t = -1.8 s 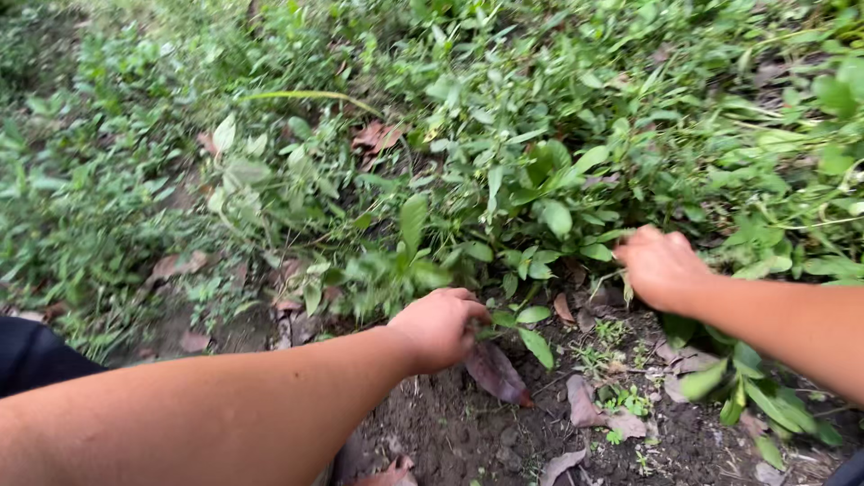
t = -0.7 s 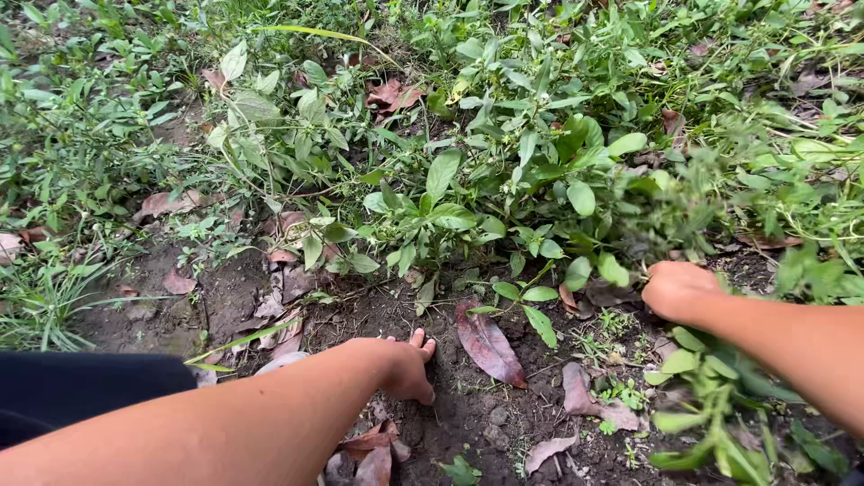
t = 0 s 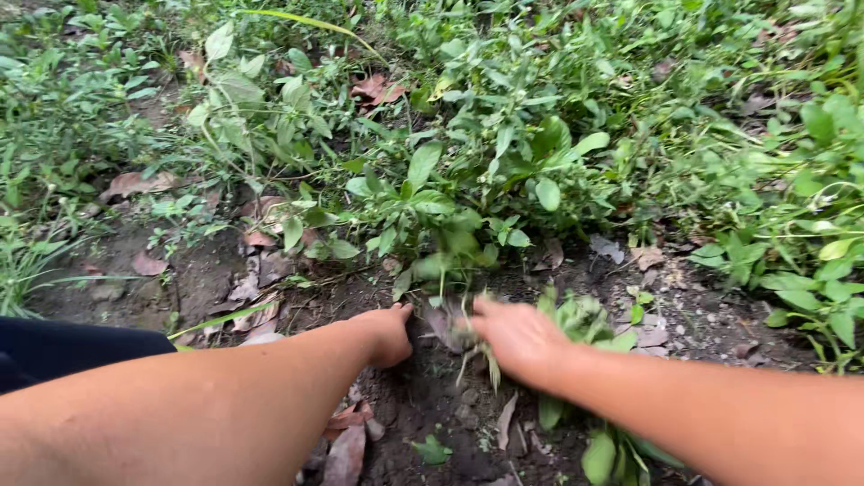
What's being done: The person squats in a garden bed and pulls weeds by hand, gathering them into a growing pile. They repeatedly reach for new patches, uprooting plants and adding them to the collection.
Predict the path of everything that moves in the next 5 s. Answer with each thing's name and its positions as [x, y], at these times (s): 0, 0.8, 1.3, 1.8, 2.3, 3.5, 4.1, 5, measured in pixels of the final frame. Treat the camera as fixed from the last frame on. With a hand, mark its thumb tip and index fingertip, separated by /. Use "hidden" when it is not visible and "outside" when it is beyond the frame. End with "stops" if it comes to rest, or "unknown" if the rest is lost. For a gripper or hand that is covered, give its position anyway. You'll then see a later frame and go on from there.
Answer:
bunch of leafy weeds: [574, 364] [538, 407] [625, 390] [608, 397] [593, 376] [614, 355] [557, 271] [570, 384]
left hand: [403, 344]/[405, 305] [422, 336]/[406, 325] [426, 337]/[413, 329] [431, 337]/[416, 323] [431, 348]/[420, 313] [437, 367]/[421, 314] [444, 361]/[429, 338] [416, 288]/[394, 263]
right hand: [493, 336]/[468, 325] [511, 410]/[519, 387] [593, 312]/[593, 307] [563, 367]/[558, 374] [543, 322]/[543, 312] [580, 317]/[557, 311] [495, 259]/[483, 257] [536, 354]/[532, 367]

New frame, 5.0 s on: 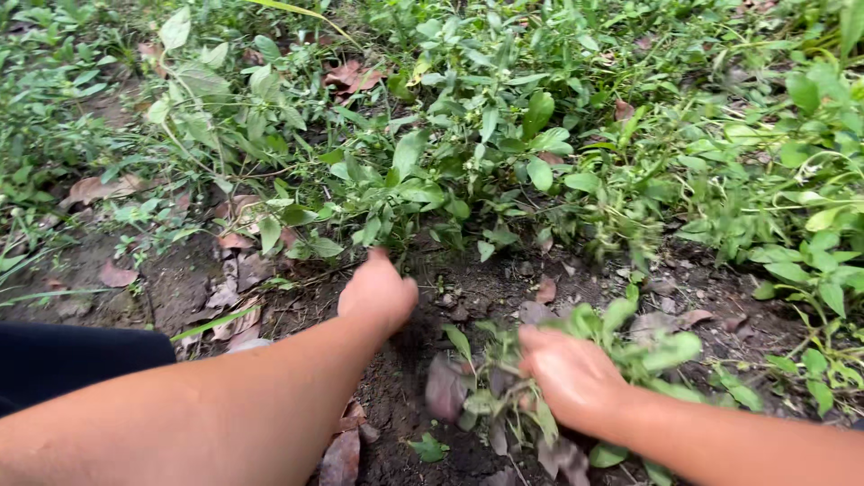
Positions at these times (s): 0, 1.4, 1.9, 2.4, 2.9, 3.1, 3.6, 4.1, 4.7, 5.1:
bunch of leafy weeds: [567, 371] [543, 371] [451, 285] [505, 359] [454, 282] [450, 288] [442, 301] [485, 248] [521, 287] [610, 289]
left hand: [404, 283]/[379, 258] [378, 282]/[362, 273] [334, 305]/[316, 287] [354, 287]/[342, 268] [331, 295]/[321, 279] [332, 292]/[322, 277] [347, 288]/[343, 279] [360, 279]/[365, 277] [380, 279]/[384, 278] [413, 247]/[415, 247]
right hand: [531, 344]/[527, 356] [524, 356]/[519, 348] [392, 255]/[393, 252] [498, 376]/[476, 371] [392, 228]/[392, 219] [403, 233]/[405, 233] [378, 301]/[374, 263] [431, 185]/[423, 169] [479, 249]/[486, 250] [628, 265]/[648, 248]

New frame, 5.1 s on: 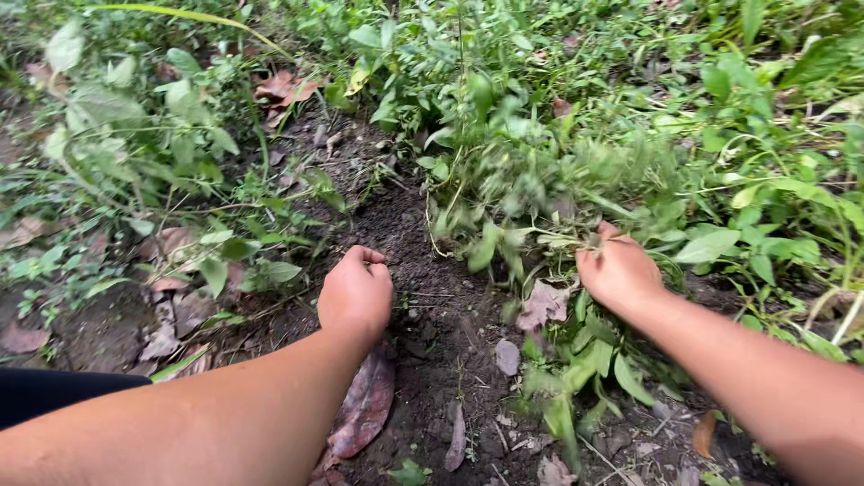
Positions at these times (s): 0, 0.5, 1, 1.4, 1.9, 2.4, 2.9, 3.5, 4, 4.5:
bunch of leafy weeds: [574, 283] [598, 329] outside hidden hidden hidden hidden hidden hidden hidden
bunch of leafy weeds: hidden hidden hidden [577, 173] [594, 267] [583, 260] [526, 201] [509, 214] [530, 215] [517, 239]
left hand: [376, 265]/[378, 264] [345, 325]/[344, 320] [379, 361]/[380, 356] [359, 302]/[357, 295] [382, 309]/[386, 303] [372, 302]/[361, 263] [374, 324]/[360, 264] [386, 328]/[366, 264] [415, 328]/[365, 263] [412, 334]/[369, 265]
right hand: [588, 258]/[604, 240] [593, 305]/[610, 293] [23, 235]/outside [483, 283]/[472, 275] [524, 224]/[549, 183] [515, 274]/[493, 254] [472, 157]/[496, 166] [412, 169]/[399, 150] [452, 171]/[477, 176] [468, 196]/[481, 213]

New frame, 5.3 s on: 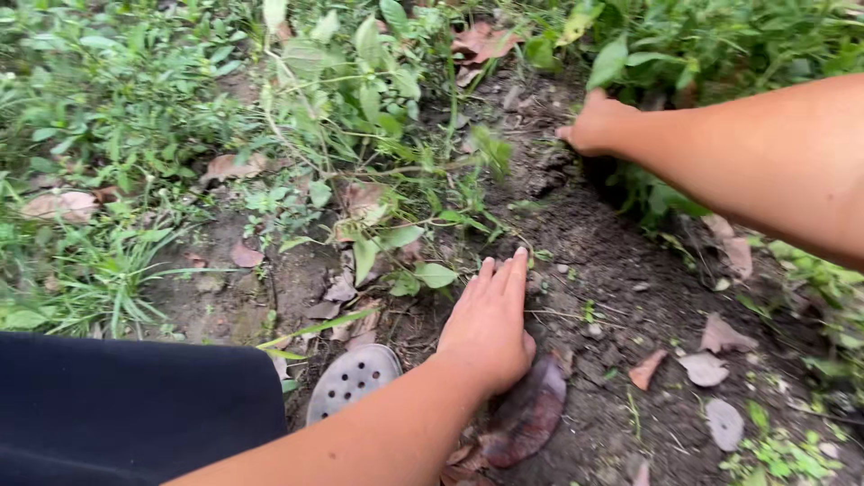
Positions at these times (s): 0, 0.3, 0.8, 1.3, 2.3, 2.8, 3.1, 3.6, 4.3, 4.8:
bunch of leafy weeds: [655, 186] [680, 194] [860, 318] [824, 265] [815, 333] outside [844, 379] [793, 312] outside [839, 427]
left hand: [519, 334]/[516, 249] [517, 334]/[513, 247] [600, 279]/[598, 228] [614, 314]/[582, 231] [584, 303]/[586, 237] [652, 236]/[626, 191] [635, 261]/[623, 220] [617, 263]/[631, 212] [616, 321]/[646, 234] [634, 336]/[651, 229]
right hand: [561, 126]/[595, 108] [593, 146]/[611, 146] [699, 378]/[710, 401] [795, 211]/[824, 215] [797, 248]/[826, 269] outside [824, 312]/[833, 304] [777, 240]/[804, 247] outside [846, 361]/[855, 374]

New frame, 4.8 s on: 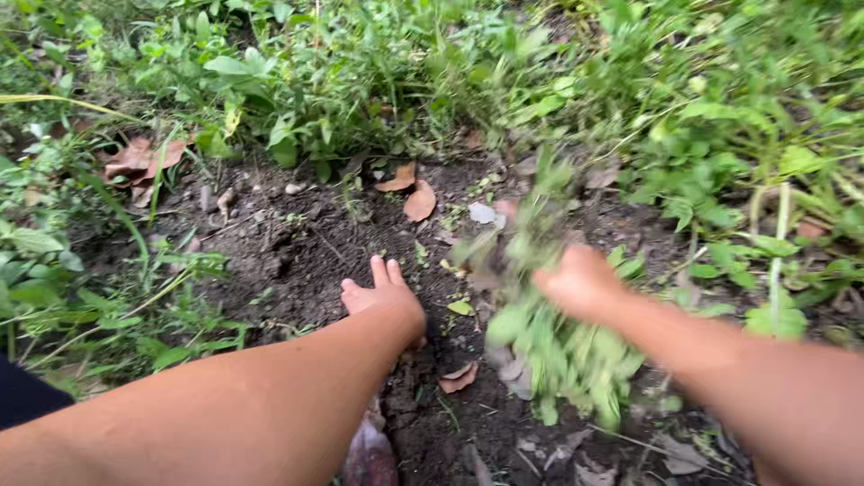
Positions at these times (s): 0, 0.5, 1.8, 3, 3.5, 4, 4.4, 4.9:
bunch of leafy weeds: [560, 317] [505, 354] [855, 352] outside outside hidden hidden hidden
left hand: [419, 347]/[383, 255] [408, 312]/[390, 259] [505, 247]/[503, 171] unknown
right hand: [534, 276]/[545, 280] [473, 323]/[514, 329] outside unknown

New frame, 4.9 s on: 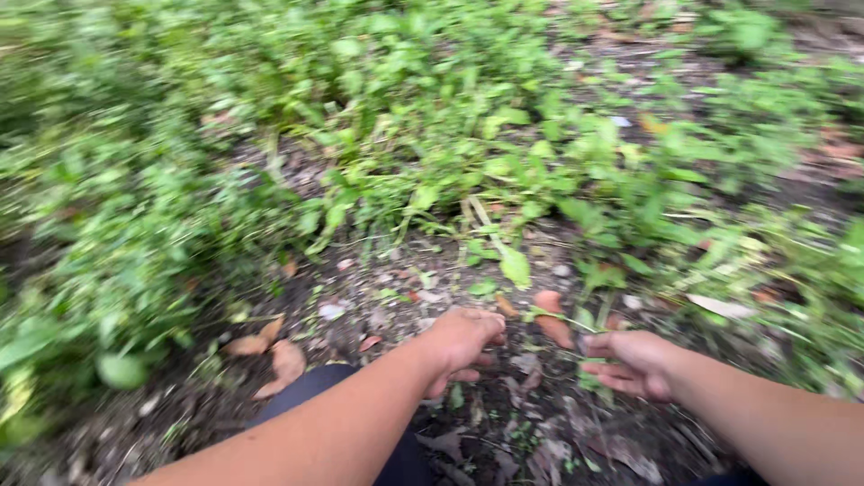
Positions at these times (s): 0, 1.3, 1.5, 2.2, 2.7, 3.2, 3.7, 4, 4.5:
bunch of thin grassy weeds: hidden [729, 313] [706, 302] [749, 345] [777, 362] [715, 296] [660, 289] [645, 288] [655, 290]
left hand: [499, 325]/[503, 328] [622, 268]/[615, 278] [597, 304]/[592, 312] [574, 335]/[571, 338] [611, 310]/[601, 314] [574, 335]/[572, 341] [540, 344]/[541, 351] [541, 341]/[541, 349] [543, 327]/[543, 337]
right hand: [593, 340]/[590, 345] [716, 330]/[720, 334] [695, 330]/[693, 324] [705, 334]/[709, 344] [705, 361]/[713, 360] [635, 293]/[625, 280] [616, 264]/[622, 261] [602, 283]/[613, 280] [606, 268]/[604, 269]

